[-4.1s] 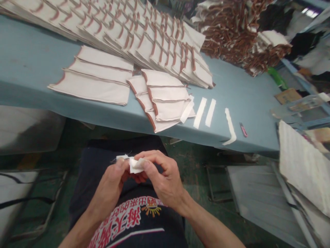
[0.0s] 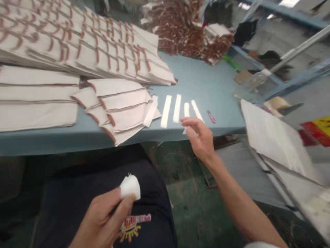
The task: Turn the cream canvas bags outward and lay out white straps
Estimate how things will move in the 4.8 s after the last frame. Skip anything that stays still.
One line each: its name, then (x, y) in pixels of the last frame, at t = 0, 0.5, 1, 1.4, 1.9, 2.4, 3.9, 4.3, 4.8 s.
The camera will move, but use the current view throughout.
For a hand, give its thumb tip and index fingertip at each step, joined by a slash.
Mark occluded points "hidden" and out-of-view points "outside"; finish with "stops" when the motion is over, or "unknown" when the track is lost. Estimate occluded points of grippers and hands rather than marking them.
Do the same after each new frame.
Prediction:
bunch of white straps: (130, 187) (84, 223) (56, 220) (57, 221) (66, 213) (75, 205) (120, 186) (126, 178) (91, 175)
left hand: (130, 196)/(126, 215) (72, 223)/(91, 230) (51, 220)/(78, 247) (62, 223)/(74, 247) (65, 218)/(78, 226) (66, 215)/(83, 217) (122, 219)/(120, 239) (123, 213)/(131, 214) (113, 192)/(117, 169)
right hand: (181, 129)/(178, 127) (93, 233)/(60, 241) (67, 232)/(42, 245) (64, 232)/(45, 236) (83, 214)/(59, 225) (85, 204)/(75, 212) (116, 134)/(123, 144) (89, 99)/(111, 120) unknown

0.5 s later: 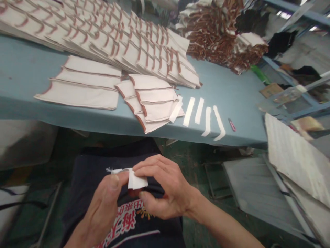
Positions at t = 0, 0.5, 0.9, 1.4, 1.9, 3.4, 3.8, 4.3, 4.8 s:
bunch of white straps: (134, 179) (118, 170) (116, 172) (122, 169) (126, 165) (158, 161) (165, 155) (148, 144) (137, 161)
left hand: (124, 177)/(130, 190) (115, 170)/(126, 197) (118, 175)/(123, 196) (125, 170)/(128, 180) (128, 167)/(131, 176) (149, 191)/(145, 207) (147, 188)/(152, 191) (151, 165)/(150, 149) (141, 156)/(148, 158)
right hand: (144, 186)/(131, 181) (129, 179)/(115, 182) (125, 180)/(113, 178) (132, 173)/(116, 176) (133, 167)/(123, 172) (174, 115)/(172, 125) (188, 82)/(184, 102) (167, 71)/(167, 97) unknown

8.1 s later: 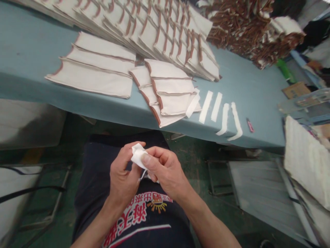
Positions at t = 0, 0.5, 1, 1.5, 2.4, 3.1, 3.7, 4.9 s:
white fabric strap: hidden hidden (192, 119) (219, 110) (208, 116) stops
bunch of white straps: (139, 156) (163, 150) (207, 151) (185, 151) (204, 137) (149, 164) (139, 174) (148, 139)
left hand: (146, 155)/(146, 150) (162, 148)/(163, 148) (208, 118)/(200, 123) (235, 103)/(224, 108) (209, 92)/(197, 98) (146, 165)/(146, 156) (139, 169)/(133, 176) (74, 77)/(63, 67)
right hand: (135, 156)/(142, 164) (170, 141)/(163, 155) (212, 146)/(200, 154) (185, 150)/(184, 154) (212, 131)/(197, 144) (152, 158)/(153, 174) (138, 152)/(138, 181) (146, 128)/(148, 140)

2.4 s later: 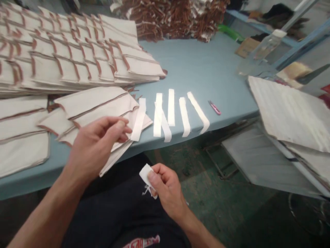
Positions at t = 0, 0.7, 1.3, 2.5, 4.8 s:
bunch of white straps: (147, 176) outside outside (78, 217) hidden
cream canvas bag with brown trim: (22, 132) (22, 132) (22, 132) (22, 132) outside
left hand: (125, 122)/(127, 126) outside outside outside outside

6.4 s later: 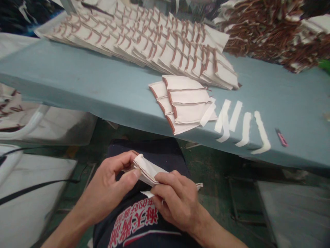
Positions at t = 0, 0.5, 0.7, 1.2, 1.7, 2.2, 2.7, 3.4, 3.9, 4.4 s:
bunch of white straps: (147, 194) (147, 195) (147, 195) (150, 197) (142, 193) (143, 189) (139, 194) (138, 195) (139, 198) (138, 191)
cream canvas bag with brown trim: (151, 173) (147, 175) (147, 174) (146, 176) (145, 174) (147, 172) (145, 175) (142, 177) stops
left hand: (140, 167)/(141, 177) (137, 170)/(142, 179) (138, 170)/(144, 177) (137, 170)/(141, 183) (143, 171)/(144, 187) (142, 169)/(148, 179) (140, 170)/(143, 181) (137, 165)/(145, 174) (139, 166)/(142, 178) (143, 162)/(136, 175)
right hand: (155, 189)/(153, 194) (153, 190)/(152, 196) (152, 190)/(152, 195) (154, 190)/(153, 196) (144, 193)/(146, 195) (143, 183)/(144, 186) (140, 190)/(143, 194) (141, 190)/(142, 195) (141, 196)/(143, 198) (142, 188)/(143, 191)

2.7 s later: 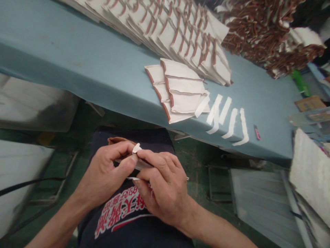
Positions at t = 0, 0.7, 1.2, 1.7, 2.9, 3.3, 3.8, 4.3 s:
bunch of white straps: (134, 179) (133, 180) (133, 183) (132, 177) (145, 163) (144, 160) stops
cream canvas bag with brown trim: (142, 160) (138, 161) (137, 162) (136, 161) (136, 167) stops
left hand: (136, 155)/(137, 166) (131, 150)/(139, 160) (134, 152)/(136, 164) (137, 147)/(129, 161) (138, 157)/(142, 170) (138, 160)/(144, 170) (138, 161)/(142, 169) (137, 163)/(140, 169)
right hand: (136, 175)/(138, 179) (137, 175)/(137, 180) (136, 181)/(137, 184) (136, 173)/(136, 177) (147, 157)/(152, 168) (141, 154)/(150, 161) (141, 155)/(149, 162) (141, 152)/(148, 158)

